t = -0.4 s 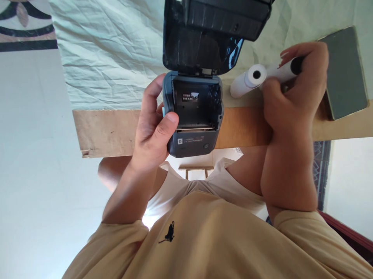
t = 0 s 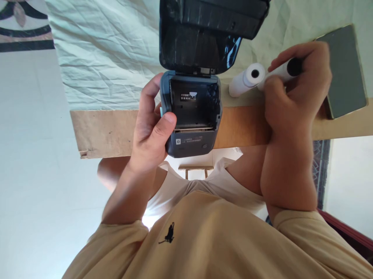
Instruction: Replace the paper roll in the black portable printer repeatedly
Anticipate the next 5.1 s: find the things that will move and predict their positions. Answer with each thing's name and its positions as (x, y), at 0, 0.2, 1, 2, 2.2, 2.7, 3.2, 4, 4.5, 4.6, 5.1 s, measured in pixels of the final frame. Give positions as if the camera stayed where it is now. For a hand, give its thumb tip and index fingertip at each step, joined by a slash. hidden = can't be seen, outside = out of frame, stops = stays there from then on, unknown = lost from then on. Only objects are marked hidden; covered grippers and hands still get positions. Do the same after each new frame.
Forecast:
black portable printer: (191, 111) (192, 111) (191, 111) (189, 116) (189, 115) (186, 118) (191, 113) (192, 113) (196, 112) (195, 113) (194, 114)
thin paper roll with wide black core: (282, 74) (283, 74) (281, 78) (211, 97) (197, 97) (189, 107) (192, 113) (195, 116) hidden hidden hidden
left hand: (153, 121)/(166, 78) (153, 120)/(167, 78) (156, 128)/(167, 85) (153, 120)/(164, 80) (141, 82)/(128, 39) (157, 132)/(166, 83) (117, 72)/(141, 42) (186, 118)/(165, 66) (185, 136)/(176, 85) (185, 135)/(174, 84) (188, 144)/(164, 81)
right hand: (273, 89)/(279, 61) (265, 86)/(272, 65) (272, 94)/(285, 72) (192, 110)/(203, 97) (200, 106)/(181, 95) (201, 102)/(192, 107) (187, 127)/(186, 107) (220, 125)/(220, 113) (218, 133)/(237, 61) (212, 132)/(221, 70) (197, 139)/(198, 90)

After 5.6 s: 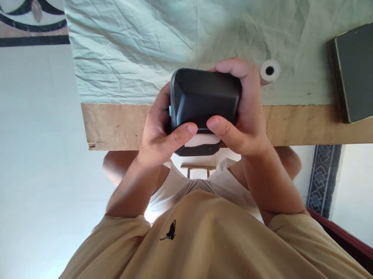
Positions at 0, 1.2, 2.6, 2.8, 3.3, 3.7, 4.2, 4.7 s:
thin paper roll with wide black core: hidden hidden (207, 106) (202, 106) (215, 114) (266, 88) (310, 66) (290, 68)
left hand: (199, 127)/(199, 92) (140, 91)/(183, 89) (166, 120)/(191, 91) (169, 107)/(193, 92) (185, 103)/(205, 95) (165, 94)/(198, 89) (180, 97)/(200, 92) (171, 96)/(199, 87)
right hand: (209, 130)/(211, 74) (206, 129)/(211, 52) (242, 91)/(238, 102) (212, 107)/(206, 93) (222, 122)/(211, 109) unknown

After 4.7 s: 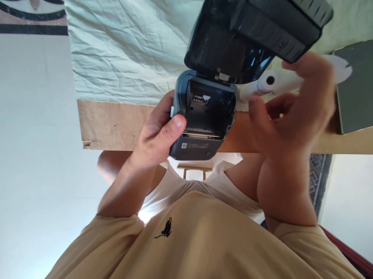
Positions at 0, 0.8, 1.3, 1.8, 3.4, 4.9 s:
white paper roll with narrow core: (260, 85) (253, 96) (238, 100) (217, 106) hidden hidden
left hand: (173, 101)/(201, 92) (171, 126)/(195, 96) (172, 123)/(197, 95) (172, 131)/(195, 97) (198, 146)/(194, 79) (174, 127)/(190, 97)
right hand: (252, 99)/(275, 68) (247, 102)/(241, 91) unknown

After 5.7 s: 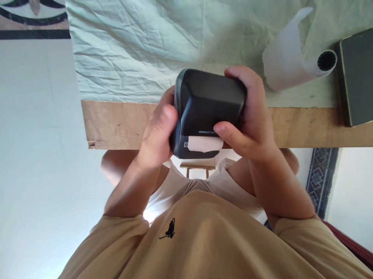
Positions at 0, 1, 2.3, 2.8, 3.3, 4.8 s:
white paper roll with narrow core: hidden hidden (210, 109) (209, 110) (313, 90) (254, 98)
left hand: (165, 105)/(198, 91) (170, 95)/(178, 123) (182, 107)/(199, 69) (191, 113)/(204, 78) (165, 112)/(195, 78) (190, 108)/(198, 78)
right hand: (215, 135)/(221, 73) (205, 164)/(224, 71) (228, 109)/(219, 87) (210, 120)/(205, 102) (309, 100)/(282, 83) (291, 87)/(312, 52)

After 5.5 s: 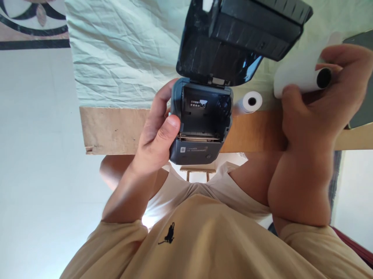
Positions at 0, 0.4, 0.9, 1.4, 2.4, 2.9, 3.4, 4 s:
thin paper roll with wide black core: (306, 78) (292, 84) (293, 86) (294, 88) (281, 91) (256, 104) (216, 124) (193, 118)
left hand: (171, 119)/(186, 86) (176, 118)/(188, 86) (173, 121)/(188, 87) (163, 128)/(189, 86) (178, 119)/(190, 86) (170, 118)/(189, 87) (161, 125)/(184, 89) (171, 89)/(188, 57)
right hand: (285, 97)/(305, 61) (271, 98)/(300, 59) (272, 99)/(314, 54) (275, 101)/(330, 41) (271, 106)/(271, 73) unknown

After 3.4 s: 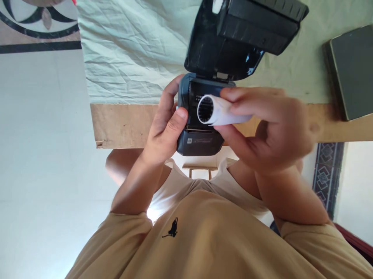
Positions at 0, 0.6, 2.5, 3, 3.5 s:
thin paper roll with wide black core: (221, 111) (201, 108) hidden hidden hidden
left hand: (171, 114)/(190, 82) (182, 78)/(194, 51) (188, 126)/(195, 100) unknown
right hand: (217, 121)/(213, 111) (214, 108)/(203, 111) (210, 129)/(242, 144) unknown

